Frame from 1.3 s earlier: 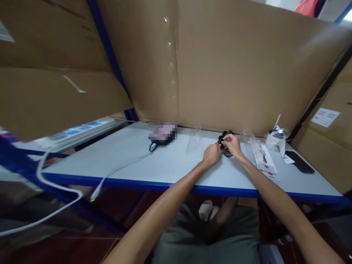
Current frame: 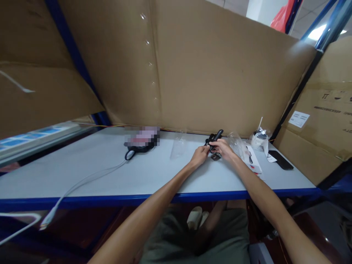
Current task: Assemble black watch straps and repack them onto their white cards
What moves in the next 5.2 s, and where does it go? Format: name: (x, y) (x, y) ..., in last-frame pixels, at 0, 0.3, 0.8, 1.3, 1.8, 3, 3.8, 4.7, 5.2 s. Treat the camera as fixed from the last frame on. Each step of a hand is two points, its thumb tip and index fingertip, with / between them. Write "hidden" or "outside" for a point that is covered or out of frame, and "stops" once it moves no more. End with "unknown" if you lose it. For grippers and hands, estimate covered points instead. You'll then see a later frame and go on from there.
black watch with strap: (214, 141) (216, 144) (217, 145) (212, 143) (217, 149) hidden (199, 141) (204, 143) hidden
small watch face cover: hidden hidden hidden hidden (223, 142) (226, 140) (223, 142) (222, 151) hidden
right hand: (208, 142)/(212, 143) (210, 140)/(216, 142) (232, 131)/(234, 134) (220, 146)/(220, 145) (219, 142)/(219, 139) (228, 137)/(228, 138) (227, 142)/(224, 141) (224, 147)/(222, 148) (218, 147)/(215, 145)

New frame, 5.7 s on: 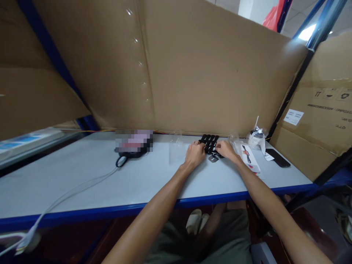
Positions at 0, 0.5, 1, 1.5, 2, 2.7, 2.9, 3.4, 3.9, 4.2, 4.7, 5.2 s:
left hand: (202, 148)/(206, 147) (200, 147)/(205, 147) (200, 147)/(205, 146) (204, 143)/(207, 144) (208, 140)/(209, 146) (201, 140)/(204, 145) (199, 138)/(205, 146) (199, 138)/(204, 147) (203, 140)/(207, 150) (203, 139)/(208, 150) (203, 136)/(209, 150) (210, 143)/(210, 148)
right hand: (217, 149)/(214, 149) (216, 149)/(211, 148) (212, 149)/(215, 143) (216, 142)/(218, 141) (201, 148)/(205, 147) (220, 158)/(219, 154) (220, 157)/(222, 155) (220, 147)/(223, 148) (210, 141)/(214, 143) stops

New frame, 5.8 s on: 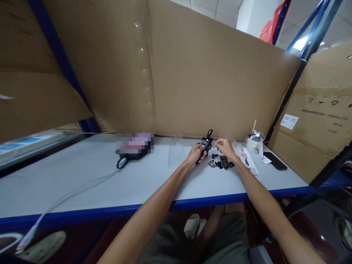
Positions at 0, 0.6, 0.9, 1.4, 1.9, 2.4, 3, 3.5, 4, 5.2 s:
black watch with strap: (206, 145) (201, 146) (199, 146) (199, 145) (199, 145) (203, 148) (207, 154) (210, 145) (211, 144) (208, 140)
small dark watch case: hidden hidden hidden hidden (213, 163) (214, 147) (210, 151) (210, 144) (211, 145) (209, 140)
right hand: (214, 146)/(214, 147) (212, 159)/(212, 159) (217, 162)/(216, 159) (218, 170)/(219, 163) (214, 163)/(215, 161) (214, 147)/(216, 146) (209, 148)/(212, 147) (209, 140)/(212, 146) (211, 140)/(214, 146) (210, 139)/(211, 144)

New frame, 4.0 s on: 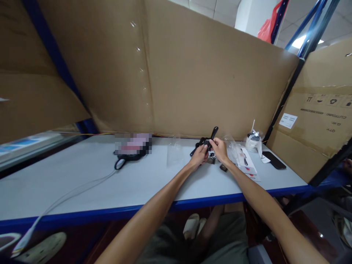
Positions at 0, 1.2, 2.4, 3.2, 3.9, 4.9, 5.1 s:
right hand: (210, 139)/(212, 146) (208, 139)/(210, 144) (208, 137)/(210, 143) (213, 137)/(211, 140) (221, 152)/(219, 152) (220, 152)/(218, 151) (221, 149)/(218, 149)

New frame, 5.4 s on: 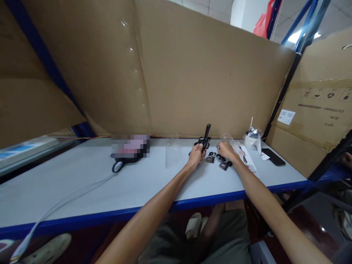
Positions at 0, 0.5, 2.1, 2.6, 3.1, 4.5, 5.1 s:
black watch with strap: (205, 142) (206, 142) (207, 143) (207, 143) (207, 144) (205, 152) (206, 152)
right hand: (221, 150)/(217, 148) (219, 151)/(216, 150) (207, 143)/(205, 146) (206, 144)/(205, 146) (206, 143)/(207, 145) (204, 142)/(205, 149) (204, 143)/(206, 151)

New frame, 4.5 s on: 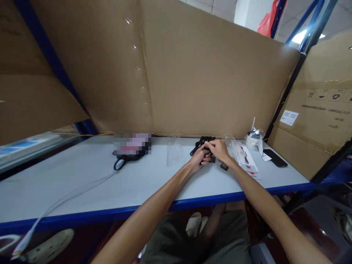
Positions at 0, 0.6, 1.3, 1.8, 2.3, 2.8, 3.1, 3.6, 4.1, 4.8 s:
black watch with strap: (206, 152) (207, 151) (208, 149) (205, 145) (206, 144) (205, 142) (206, 142) (206, 142) (206, 145) (206, 145)
left hand: (212, 152)/(211, 145) (212, 153)/(211, 146) (212, 153)/(211, 144) (207, 146)/(207, 139) (206, 140)/(208, 144) (201, 141)/(206, 147) (202, 140)/(205, 147) (202, 140)/(206, 147) (204, 139)/(206, 147) (205, 139)/(208, 145)
right hand: (206, 142)/(207, 149) (206, 142)/(207, 150) (208, 142)/(209, 148) (210, 141)/(210, 147) (208, 144)/(209, 147) (208, 142)/(209, 145) (208, 143)/(208, 145) (208, 143)/(209, 146) (213, 141)/(204, 140) (208, 145)/(204, 140)

